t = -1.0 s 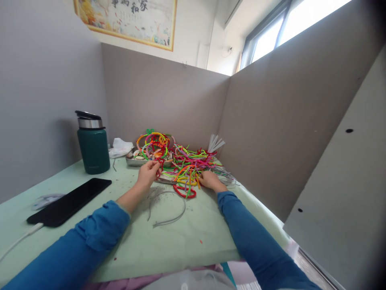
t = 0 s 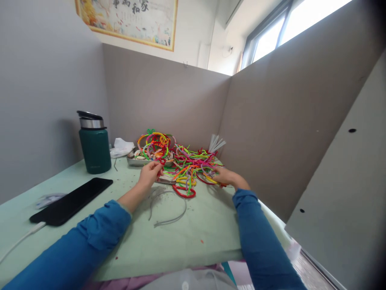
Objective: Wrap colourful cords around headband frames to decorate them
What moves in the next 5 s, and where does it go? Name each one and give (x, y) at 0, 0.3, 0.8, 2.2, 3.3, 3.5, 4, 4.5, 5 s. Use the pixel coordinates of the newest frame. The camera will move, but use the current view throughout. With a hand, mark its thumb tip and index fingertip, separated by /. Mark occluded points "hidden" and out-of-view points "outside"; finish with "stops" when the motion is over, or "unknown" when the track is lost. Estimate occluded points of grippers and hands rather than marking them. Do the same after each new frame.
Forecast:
red fuzzy cord: (162, 165) (162, 165) (162, 165) (166, 171) stops
yellow-handled scissors: (212, 180) (222, 181) (216, 189) (181, 180) stops
left hand: (163, 164)/(162, 168) (164, 164)/(162, 167) (164, 164)/(162, 167) (169, 170)/(168, 169) (172, 171)/(169, 174) stops
right hand: (212, 180)/(211, 175) (221, 176)/(221, 175) (212, 187)/(210, 186) (176, 181)/(179, 169) (174, 181)/(177, 173) (175, 180)/(177, 170) (177, 180)/(177, 173) (176, 180)/(177, 170) (176, 180)/(177, 176)

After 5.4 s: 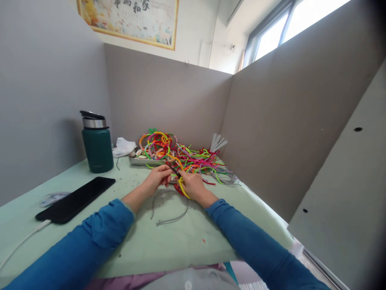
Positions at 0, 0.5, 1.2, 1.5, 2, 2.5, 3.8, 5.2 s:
red fuzzy cord: (169, 169) (170, 172) (171, 171) (170, 171) (170, 169) (172, 167) (179, 171) (177, 173)
yellow-handled scissors: (180, 180) (179, 180) (180, 180) (181, 180) (182, 181) hidden (213, 183) (213, 183)
left hand: (173, 171)/(171, 173) (174, 173)/(172, 175) (174, 172)/(174, 173) (174, 172)/(174, 173) (175, 171)/(173, 174) (176, 172)/(175, 173) (181, 176)/(179, 179) (172, 172)/(171, 175)

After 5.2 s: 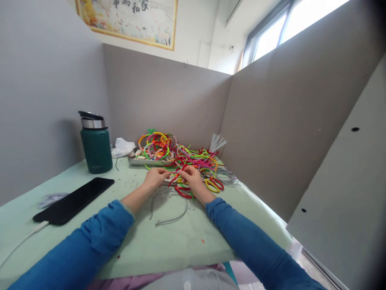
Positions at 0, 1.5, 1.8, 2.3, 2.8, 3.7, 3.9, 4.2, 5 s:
left hand: (172, 172)/(170, 176) (179, 175)/(176, 179) (178, 174)/(175, 176) (177, 176)/(175, 180) (177, 177)/(175, 180) (175, 174)/(173, 177) stops
right hand: (180, 171)/(183, 173) (180, 171)/(182, 174) (178, 172)/(177, 174) (177, 177)/(175, 176) (191, 169)/(190, 170) (189, 170)/(188, 173) (187, 172)/(187, 173) (187, 172)/(186, 174) (182, 175)/(179, 176)

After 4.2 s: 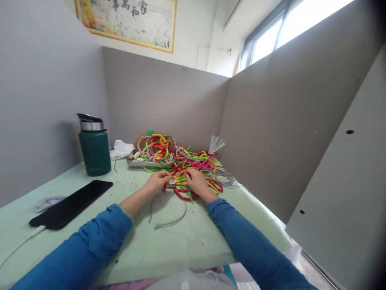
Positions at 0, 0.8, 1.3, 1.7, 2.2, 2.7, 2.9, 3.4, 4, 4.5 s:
red fuzzy cord: (177, 172) (177, 172) (178, 174) (178, 175) (179, 175) (178, 175) (178, 175) (177, 175) (188, 173) (182, 175)
left hand: (175, 176)/(173, 179) (176, 175)/(173, 180) (178, 179)/(176, 184) (179, 181)/(177, 185) (181, 182)/(178, 186) (178, 182)/(177, 186) (179, 182)/(177, 185) (178, 182)/(177, 184) (177, 186)/(175, 188) (180, 187)/(178, 188)
right hand: (186, 174)/(185, 176) (181, 177)/(178, 178) (178, 178)/(179, 181) (177, 177)/(181, 182) (178, 177)/(182, 183) (177, 178)/(181, 183) (177, 178)/(181, 183) (180, 173)/(181, 178) (204, 162)/(203, 164) (190, 165)/(187, 171)

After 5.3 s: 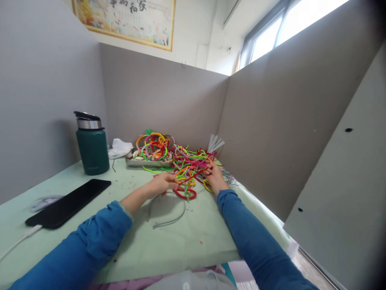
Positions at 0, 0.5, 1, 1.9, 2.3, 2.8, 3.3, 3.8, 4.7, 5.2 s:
red fuzzy cord: (192, 175) (177, 173) (179, 175) (177, 173) (175, 174) (172, 175) (189, 167) (177, 170) (176, 172) (176, 173)
orange fuzzy cord: hidden hidden hidden hidden hidden hidden hidden hidden (195, 173) (233, 182)
left hand: (179, 184)/(179, 186) (176, 177)/(175, 180) (179, 183)/(173, 188) (177, 179)/(177, 179) (174, 177)/(172, 178) (174, 181)/(173, 181) (175, 178)/(171, 179) (176, 178)/(175, 180) (172, 179)/(172, 182) (173, 180)/(173, 182)
right hand: (209, 161)/(208, 162) (182, 169)/(182, 173) (182, 168)/(185, 178) (178, 174)/(178, 176) (177, 173)/(177, 177) (175, 177)/(172, 178) (217, 157)/(216, 161) (177, 171)/(176, 175) (193, 172)/(197, 177) (187, 190)/(187, 189)

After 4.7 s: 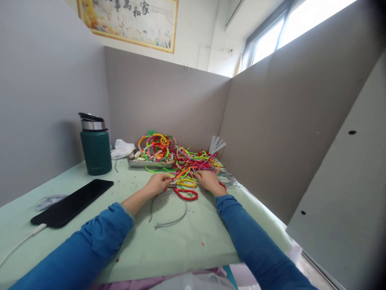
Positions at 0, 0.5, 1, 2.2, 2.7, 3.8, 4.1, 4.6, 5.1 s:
red fuzzy cord: (177, 173) (178, 174) (175, 171) (168, 158) (169, 160) (175, 167) stops
red-handled scissors: (184, 193) (184, 192) (187, 183) stops
small red scrap: (203, 244) (203, 244) (203, 244) (203, 244) (203, 244) (203, 244) (203, 247) (240, 248) hidden
orange fuzzy cord: (197, 174) (235, 184) stops
left hand: (173, 180)/(174, 183) (175, 180)/(175, 183) (171, 176)/(171, 180) (161, 162)/(161, 166) (162, 164)/(163, 168) (169, 171)/(169, 175) stops
right hand: (194, 173)/(199, 178) (189, 191)/(188, 190) (189, 179)/(190, 177) (205, 168)/(204, 166) (196, 173)/(194, 173) (208, 241)/(203, 240) (206, 243)/(205, 250) (244, 245)/(243, 253) (258, 212)/(244, 210)

